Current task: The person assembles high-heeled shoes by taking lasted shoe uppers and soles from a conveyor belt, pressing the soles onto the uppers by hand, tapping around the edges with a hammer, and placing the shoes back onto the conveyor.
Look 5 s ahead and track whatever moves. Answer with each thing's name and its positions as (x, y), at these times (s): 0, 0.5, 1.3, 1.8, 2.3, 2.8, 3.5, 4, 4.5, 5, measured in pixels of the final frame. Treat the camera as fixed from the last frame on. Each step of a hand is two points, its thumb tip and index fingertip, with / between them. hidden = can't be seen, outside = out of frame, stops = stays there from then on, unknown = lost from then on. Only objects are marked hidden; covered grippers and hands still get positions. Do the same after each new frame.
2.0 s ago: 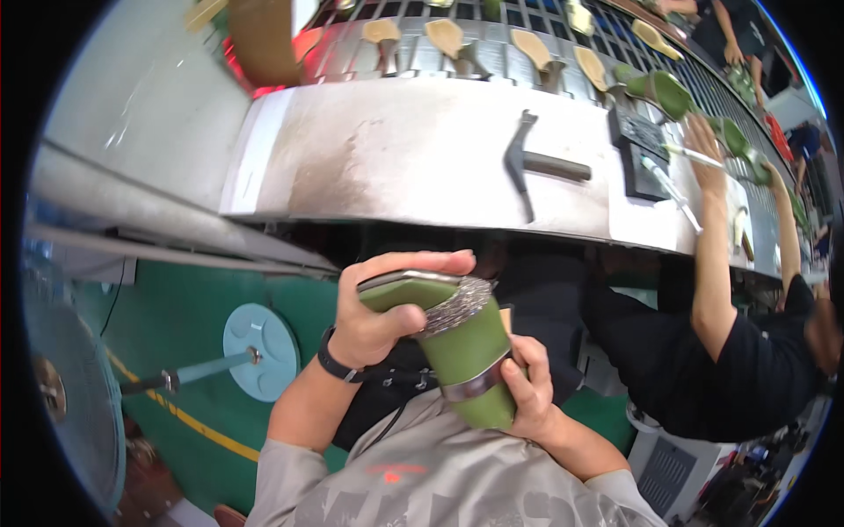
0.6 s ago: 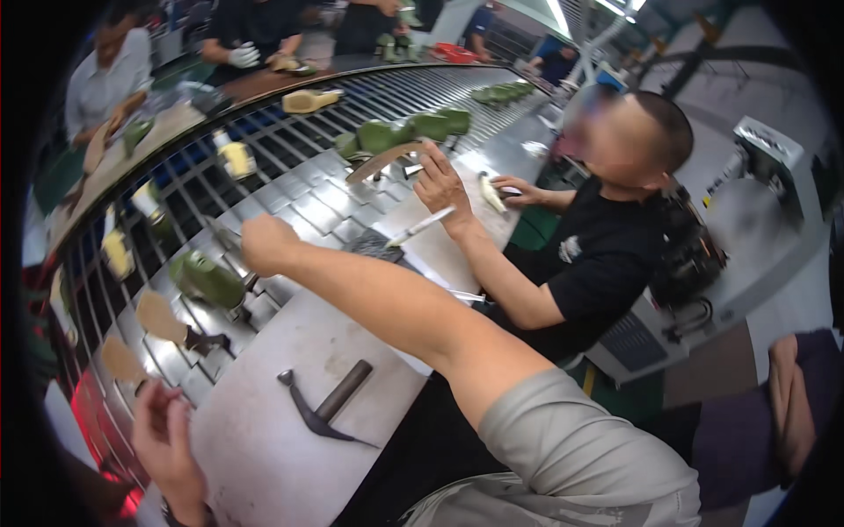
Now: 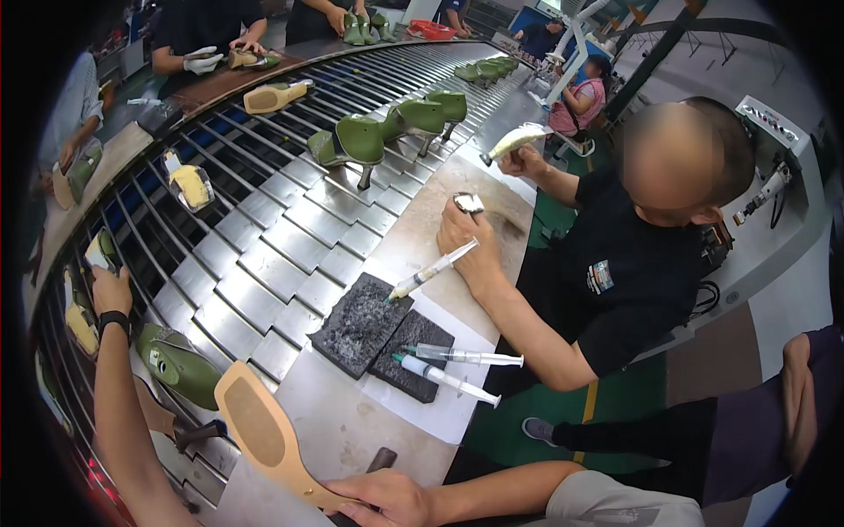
tan sole with metallic high heel: (274, 445) outside outside outside outside outside outside hidden hidden hidden
right hand: (344, 509)/(323, 487) (335, 509)/(297, 481) outside outside outside/(428, 521) (424, 526)/(422, 522) outside outside outside outside

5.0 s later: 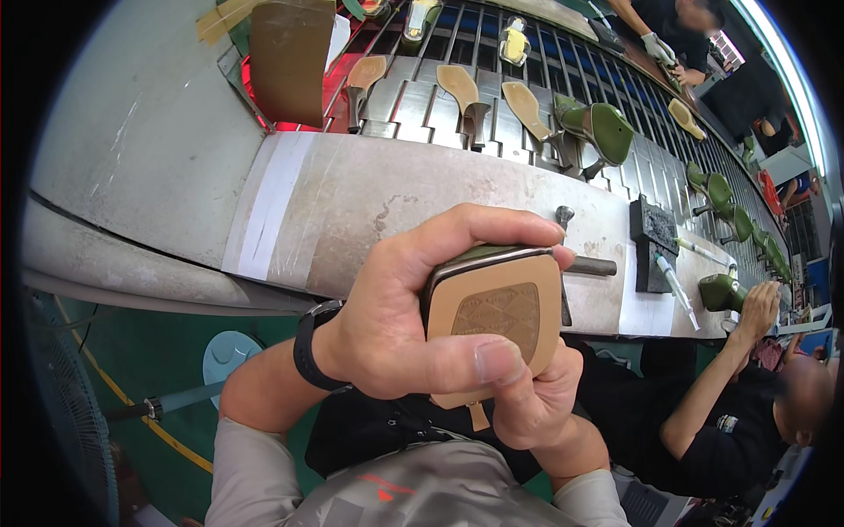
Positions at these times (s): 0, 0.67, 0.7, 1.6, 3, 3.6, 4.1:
shoe upper with rhinestone strap on green last: (485, 292) (478, 272) (482, 269) (457, 317) (483, 220) (392, 310) (397, 321)
tan sole with metallic high heel: (492, 329) (522, 294) (529, 290) (454, 365) (527, 227) (364, 369) (375, 383)
left hand: (506, 373)/(541, 221) (464, 162)/(549, 180) (457, 143)/(551, 169) (436, 328)/(471, 262) (539, 261)/(540, 180) (407, 412)/(389, 273) (418, 392)/(390, 300)
right hand: (492, 348)/(462, 352) (550, 302)/(491, 280) (559, 287)/(497, 273) (434, 388)/(442, 382) (531, 246)/(496, 241) (412, 375)/(432, 352) (412, 386)/(443, 379)

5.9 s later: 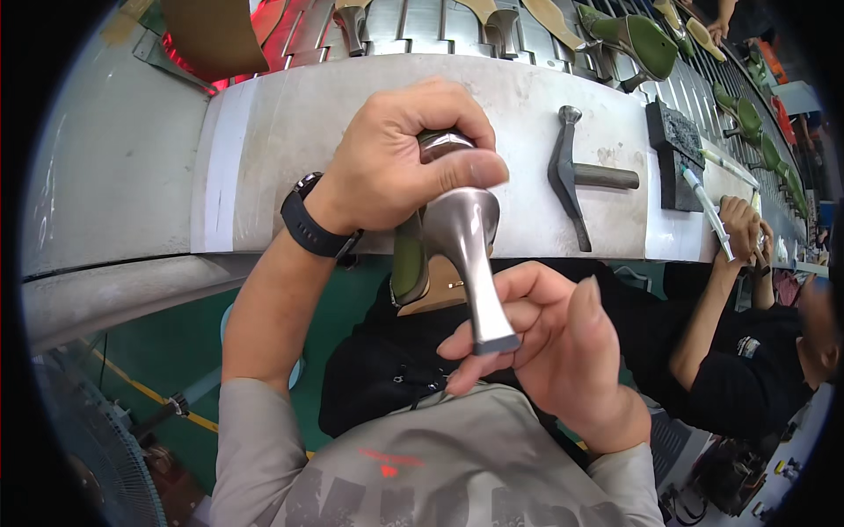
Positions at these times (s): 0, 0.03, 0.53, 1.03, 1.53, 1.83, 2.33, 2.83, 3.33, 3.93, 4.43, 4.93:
shoe upper with rhinestone strap on green last: (422, 224) (422, 224) (416, 211) (414, 209) (416, 206) (416, 196) (428, 191) (442, 180) (442, 183) (442, 182) (450, 180) (421, 166)
tan sole with metallic high heel: (455, 257) (457, 259) (449, 229) (445, 223) (447, 221) (449, 202) (471, 198) (496, 176) (492, 181) (490, 178) (498, 174) (430, 193)
left hand: (496, 159)/(481, 152) (498, 166)/(481, 153) (385, 75)/(483, 151) (396, 88)/(480, 153) (408, 100)/(483, 156) (423, 50)/(482, 119) (472, 38)/(503, 106) (504, 64)/(497, 90) (511, 60)/(502, 87) (464, 44)/(483, 60) (495, 46)/(485, 84) (408, 229)/(376, 139)
right hand: (555, 306)/(486, 308) (554, 292)/(481, 299) (481, 257)/(426, 233) (473, 258)/(420, 227) unknown

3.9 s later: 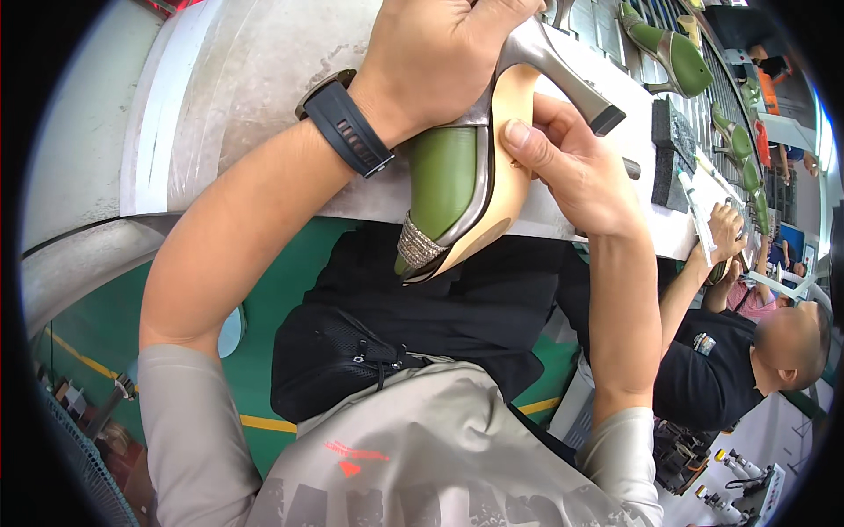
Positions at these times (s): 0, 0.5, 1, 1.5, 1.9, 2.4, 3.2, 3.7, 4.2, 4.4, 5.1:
shoe upper with rhinestone strap on green last: (451, 138) (460, 137) (440, 114) (417, 127) (432, 110) (457, 99) (468, 114) (471, 101) (484, 109) (490, 106) (508, 107)
tan sole with metallic high heel: (512, 145) (520, 142) (446, 152) (417, 170) (441, 167) (461, 140) (488, 157) (487, 151) (497, 134) (505, 134) (526, 134)
dark cobbler's hammer: (624, 167) (624, 167) (624, 167) (624, 167) (624, 167) (624, 167) (624, 167) (624, 167) (588, 173) (682, 177) (584, 229)
left hand: outside/(534, 10) (565, 0)/(525, 37) (405, 193)/(389, 68) (418, 213)/(407, 109) (435, 199)/(418, 113) (398, 194)/(457, 79) (432, 192)/(468, 110) (458, 190)/(471, 104) (512, 62)/(493, 43) (507, 64)/(485, 49) (508, 73)/(501, 50)
right hand: (506, 118)/(479, 101) (489, 85)/(492, 74) (468, 161)/(493, 71) (430, 179)/(448, 94) (453, 152)/(467, 79) (480, 138)/(492, 57) (518, 158)/(525, 63) (486, 138)/(497, 51) (603, 167)/(583, 120) (655, 176)/(658, 119) (524, 213)/(542, 164)

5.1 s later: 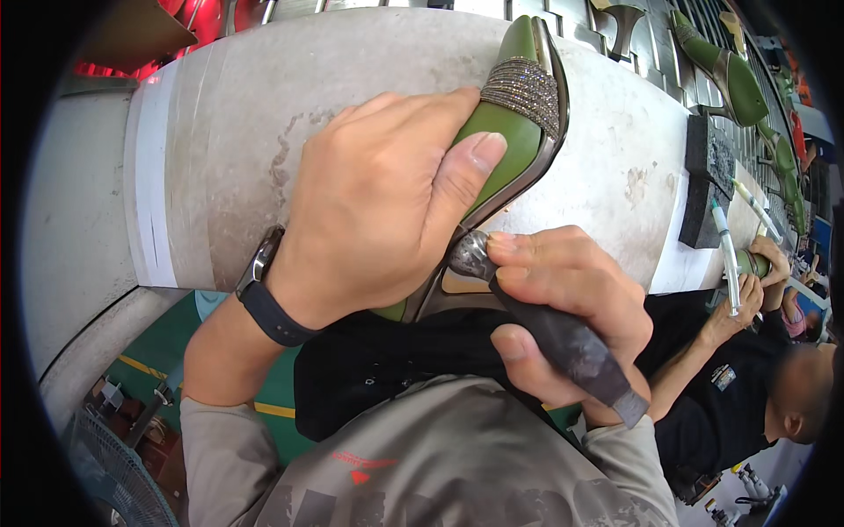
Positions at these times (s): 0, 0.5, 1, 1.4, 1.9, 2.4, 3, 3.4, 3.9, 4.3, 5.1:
shoe upper with rhinestone strap on green last: (481, 178) (459, 196) (490, 210) (510, 210) (512, 212) (527, 215) (518, 221) (532, 143) (564, 305) (496, 389) (406, 237)
tan sole with metallic high heel: (504, 215) (487, 220) (514, 240) (535, 230) (544, 211) (558, 213) (551, 219) (606, 146) (653, 342) (574, 399) (479, 226)
dark cobbler's hammer: (561, 336) (551, 392) (643, 366) (654, 319) (658, 284) (704, 188) (671, 295) (683, 158) outside outside (613, 377)
left hand: (477, 135)/(474, 90) (486, 152)/(480, 114) (515, 226)/(546, 95) (506, 229)/(553, 100) (501, 236)/(548, 103) (516, 250)/(573, 110) (505, 243)/(562, 109) (582, 201)/outside (643, 318)/(761, 248) (578, 394)/(657, 430) (482, 299)/(463, 290)
right hand: (491, 317)/(510, 271) (471, 324)/(496, 297) (574, 311)/(613, 269) (579, 297)/(602, 257) (597, 282)/(621, 233) (673, 200)/(642, 156) (604, 290)/(625, 242) (644, 93)/(625, 84) outside outside (572, 362)/(559, 296)

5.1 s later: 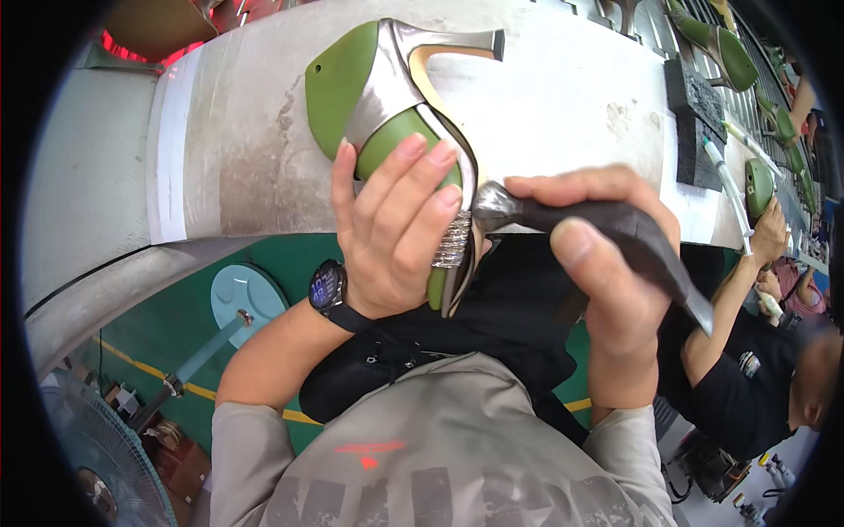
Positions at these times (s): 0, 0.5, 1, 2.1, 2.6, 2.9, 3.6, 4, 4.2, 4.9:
shoe upper with rhinestone strap on green last: (396, 152) (402, 148) (402, 147) (406, 162) (412, 169) (397, 160) (414, 166) (412, 150) (412, 115) (485, 208)
tan sole with metallic high heel: (463, 138) (470, 140) (470, 134) (468, 149) (470, 155) (451, 141) (476, 154) (476, 138) (476, 131) (479, 284)
dark cobbler's hammer: (613, 235) (588, 287) (567, 279) (588, 147) (460, 12) (485, 15) outside (538, 92) (648, 136) (645, 92)
left hand: (479, 229)/(445, 180) (451, 200)/(452, 177) (459, 203)/(457, 184) (473, 250)/(455, 224) (468, 266)/(468, 254) (459, 250)/(457, 239) (473, 250)/(474, 247) (464, 233)/(476, 212) (450, 222)/(378, 146) (318, 220)/(332, 119)
right hand: (566, 234)/(547, 191) (534, 304)/(538, 235) (541, 307)/(545, 234) (560, 180)/(541, 165) (491, 71)/(489, 91) (467, 97)/(468, 96) outside/(512, 28) (546, 45)/(531, 79) (641, 112)/(627, 77) (625, 200)/(541, 147)

